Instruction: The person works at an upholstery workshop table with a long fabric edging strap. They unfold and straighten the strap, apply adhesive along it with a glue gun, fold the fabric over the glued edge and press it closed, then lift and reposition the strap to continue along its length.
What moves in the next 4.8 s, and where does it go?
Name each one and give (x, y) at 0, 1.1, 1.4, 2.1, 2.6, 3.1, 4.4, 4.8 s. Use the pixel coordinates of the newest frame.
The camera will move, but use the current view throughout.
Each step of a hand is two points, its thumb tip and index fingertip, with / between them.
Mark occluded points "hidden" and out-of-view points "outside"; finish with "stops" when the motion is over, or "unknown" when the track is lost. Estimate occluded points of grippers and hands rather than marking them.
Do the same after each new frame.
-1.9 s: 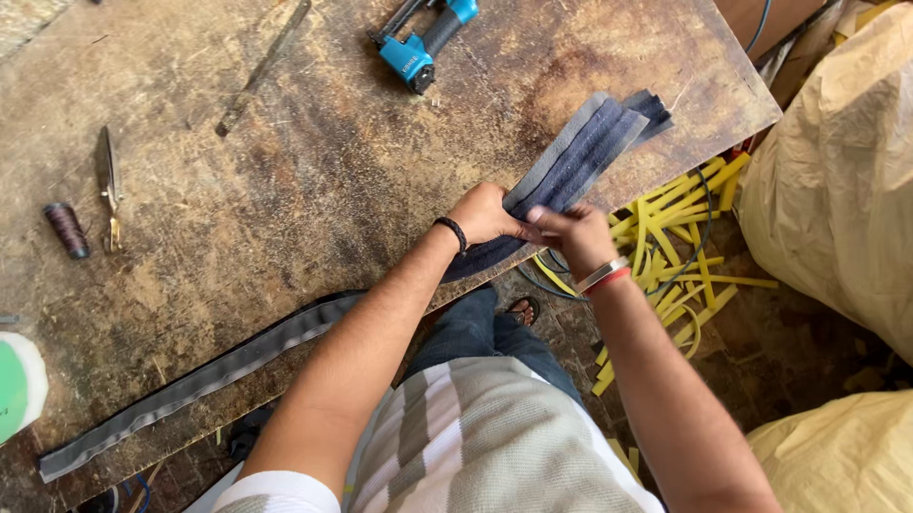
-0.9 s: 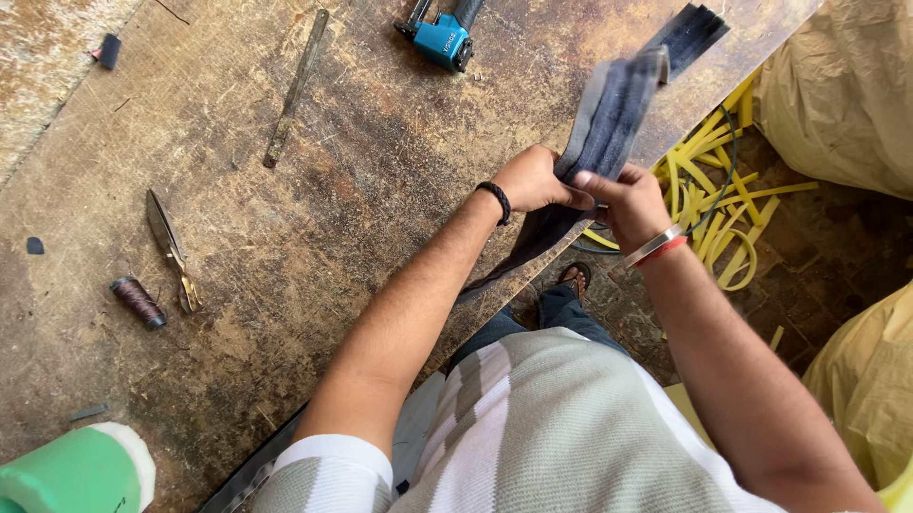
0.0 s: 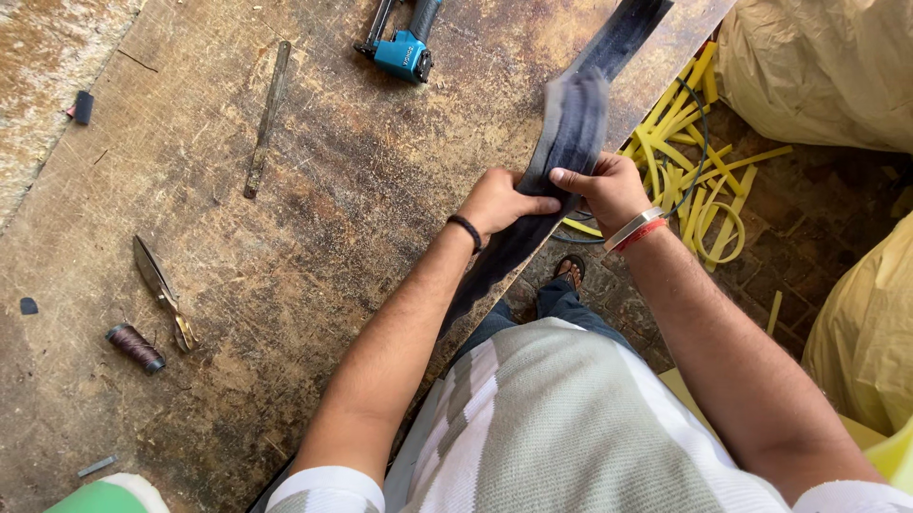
long navy and grey fabric strap: (549, 171) (539, 186) (513, 167) (525, 174) (522, 189) (535, 172) (536, 149) (538, 146)
left hand: (553, 209)/(545, 198) (526, 232)/(517, 223) (519, 203)/(510, 194) (509, 220)/(508, 216) (507, 239)/(502, 235) (511, 247)/(502, 237) (508, 234)/(500, 228) (505, 242)/(498, 234)
right hand: (558, 170)/(556, 164) (574, 120)/(565, 118) (521, 177)/(516, 173) (513, 182)/(512, 181) (542, 141)/(538, 143) (536, 163)/(535, 166) (514, 191)/(516, 193) (523, 185)/(521, 187)

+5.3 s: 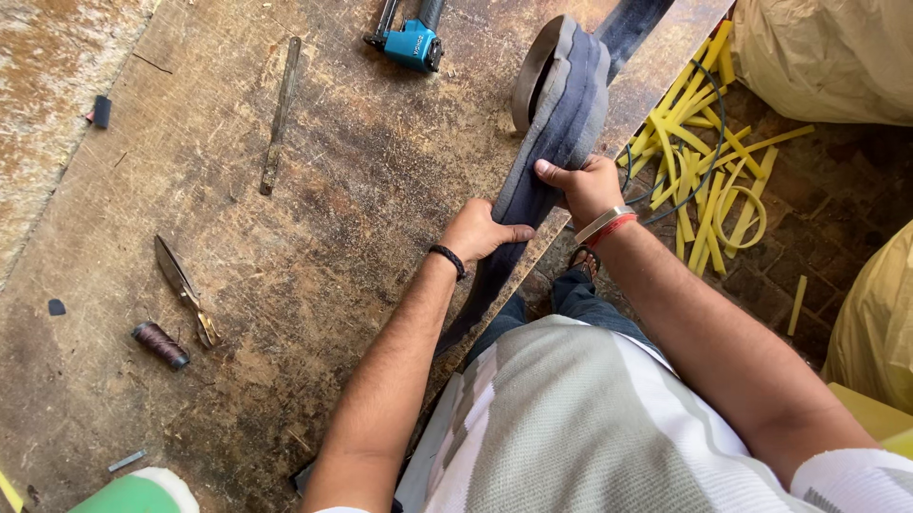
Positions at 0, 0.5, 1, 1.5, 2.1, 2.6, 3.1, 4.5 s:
long navy and grey fabric strap: (559, 128) (545, 126) (534, 122) (544, 121) (549, 115) (554, 111) (553, 118) (556, 121)
left hand: (529, 235)/(514, 226) (516, 238)/(512, 231) (521, 234)/(511, 225) (519, 232)/(516, 223) (505, 221)/(505, 223) (524, 245)/(515, 234) (509, 205)/(509, 211) (518, 216)/(518, 216)
right hand: (541, 163)/(540, 157) (522, 179)/(523, 172) (510, 203)/(510, 195) (517, 176)/(519, 169) (510, 200)/(508, 194) (521, 179)/(523, 171) (510, 189)/(510, 184) (514, 170)/(514, 160)

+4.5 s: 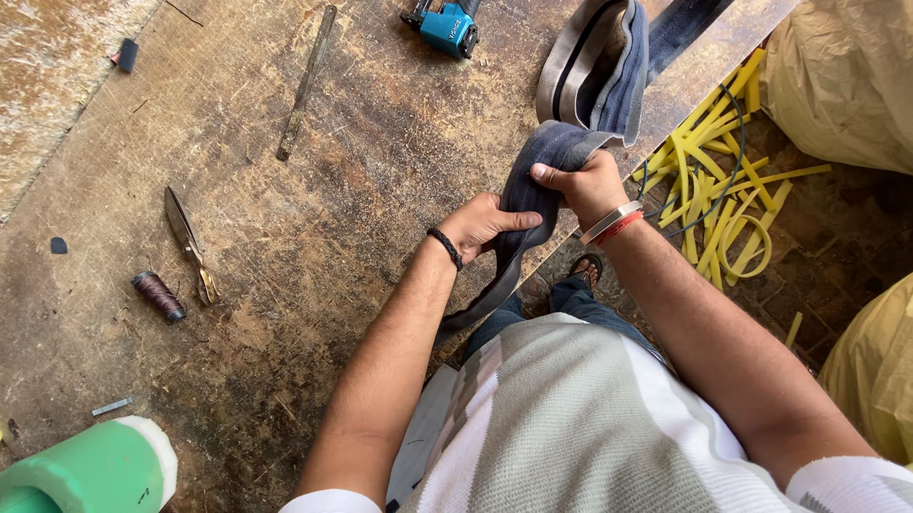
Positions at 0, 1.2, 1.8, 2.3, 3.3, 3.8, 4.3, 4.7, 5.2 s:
long navy and grey fabric strap: (585, 128) (591, 127) (594, 122) (589, 123) (592, 118) (586, 139) (581, 141) (578, 141) (576, 167)
left hand: (534, 218)/(533, 218) (537, 232)/(534, 227) (539, 225)/(527, 220) (536, 223)/(533, 220) (540, 230)/(526, 218) (528, 217)/(524, 214) (537, 250)/(534, 238) (518, 238)/(516, 221) (475, 210)/(482, 214)
right hand: (537, 171)/(537, 162) (547, 161)/(543, 157) (590, 128)/(582, 128) (547, 167)/(545, 166) (572, 129)/(555, 148) (525, 190)/(525, 195) (534, 172)/(536, 179) (519, 165)/(514, 174) (500, 177)/(495, 188)

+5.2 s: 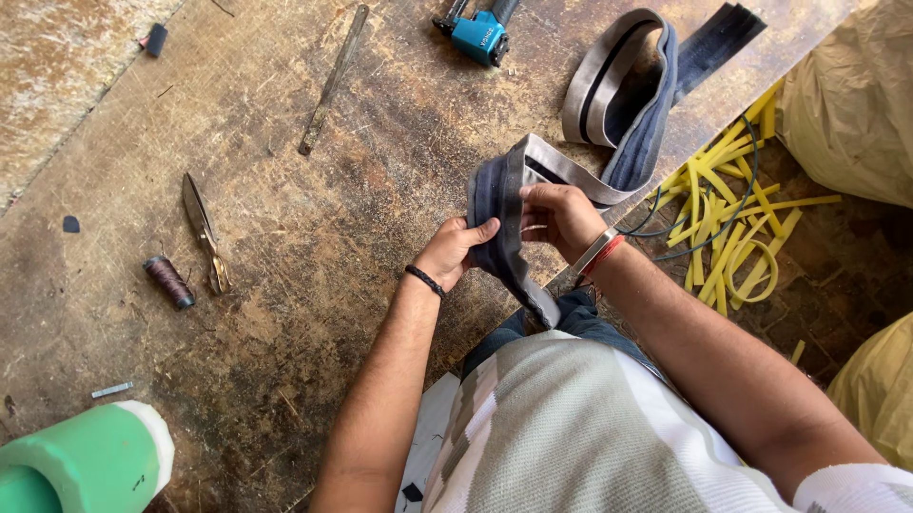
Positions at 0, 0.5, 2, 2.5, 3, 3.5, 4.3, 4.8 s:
long navy and grey fabric strap: (599, 185) (566, 185) (489, 233) (473, 278) (453, 296) (433, 323) (413, 339) (410, 336)
left hand: (495, 221)/(501, 225) (407, 262)/(418, 266) (429, 330)/(424, 317) (430, 352)/(429, 345) (420, 367)/(421, 357) (407, 390)/(405, 372) (395, 424)/(399, 407) (347, 410)/(347, 398)
right hand: (523, 190)/(517, 200) (454, 224)/(463, 225) (425, 283)/(430, 282) (421, 337)/(424, 337) (408, 325)/(412, 328) (391, 339)/(391, 343) (385, 360)/(391, 361) (384, 351)/(386, 351)

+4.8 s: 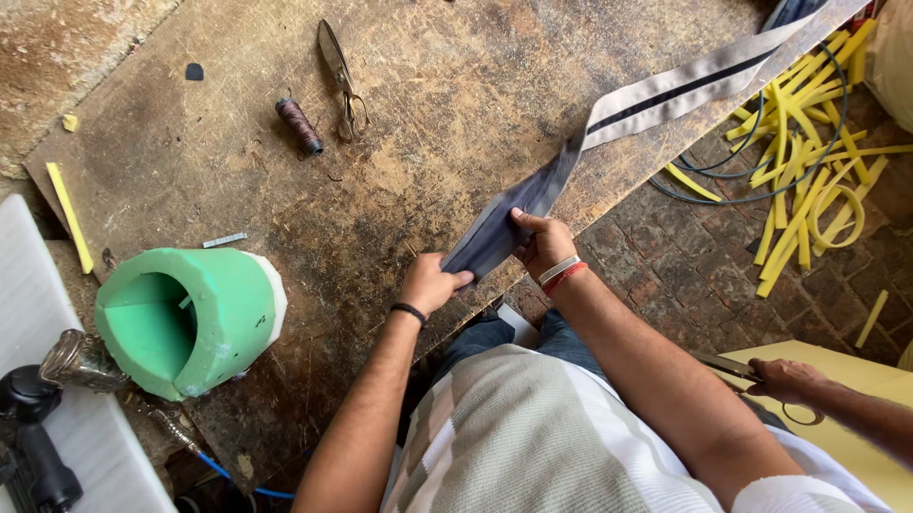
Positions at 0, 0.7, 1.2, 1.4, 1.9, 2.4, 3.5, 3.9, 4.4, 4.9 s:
long navy and grey fabric strap: (628, 111) (595, 176) (573, 156) (565, 156) (546, 163) (555, 157) (528, 155) (523, 172) stops
metal glue spray gun with blue hose: (103, 373) (103, 373) (103, 373) (103, 373) (103, 373) (103, 373) (103, 373) (103, 373) (121, 342) (5, 351)
left hand: (469, 278)/(465, 270) (375, 311)/(375, 311) (344, 322)/(338, 324) (349, 316)/(328, 314) (437, 243)/(434, 243) (455, 240)/(449, 237) (340, 290)/(336, 287) (199, 387)/(187, 403) (189, 366)/(202, 386) (165, 382)/(151, 392)
right hand: (519, 210)/(518, 212) (561, 187)/(561, 196) (546, 183)/(550, 192) (546, 198)/(557, 199) (469, 225)/(465, 220) (489, 212)/(481, 208) (482, 180)/(480, 176) (343, 242)/(335, 239) (188, 354)/(189, 352) (153, 406)/(131, 351)

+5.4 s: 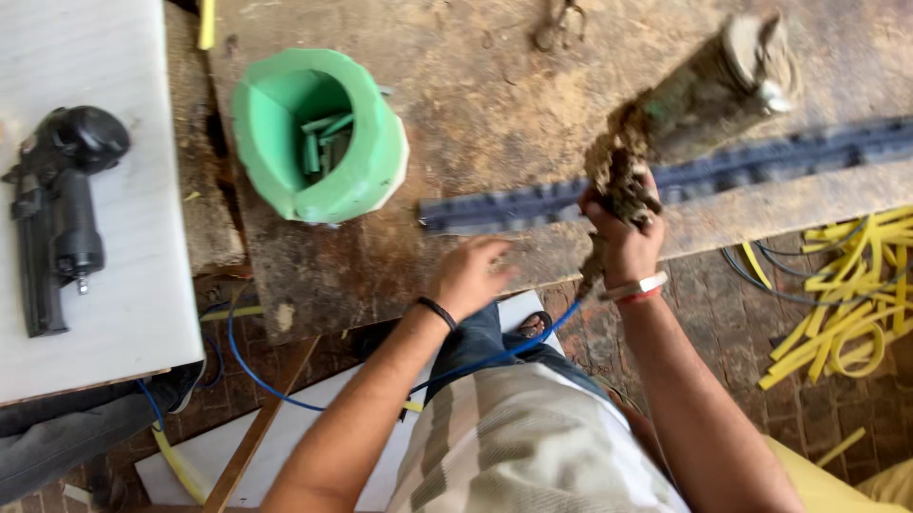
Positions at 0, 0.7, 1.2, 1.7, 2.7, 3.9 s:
long navy and grey fabric strap: (685, 177) (725, 180) (728, 184) (650, 200) (514, 189) (646, 177)
metal glue spray gun with blue hose: (671, 128) (661, 212) (652, 212) (676, 213) (190, 146) (209, 147)
left hand: (515, 268)/(514, 245) (563, 216)/(557, 221) (556, 211)/(561, 219) (546, 208)/(560, 211) (244, 229)/(220, 213) (498, 269)/(500, 248)
right hand: (592, 207)/(615, 166) (601, 268)/(611, 255) (595, 267)/(602, 263) (612, 272)/(629, 259) (299, 285)/(273, 249) (591, 221)/(582, 189)

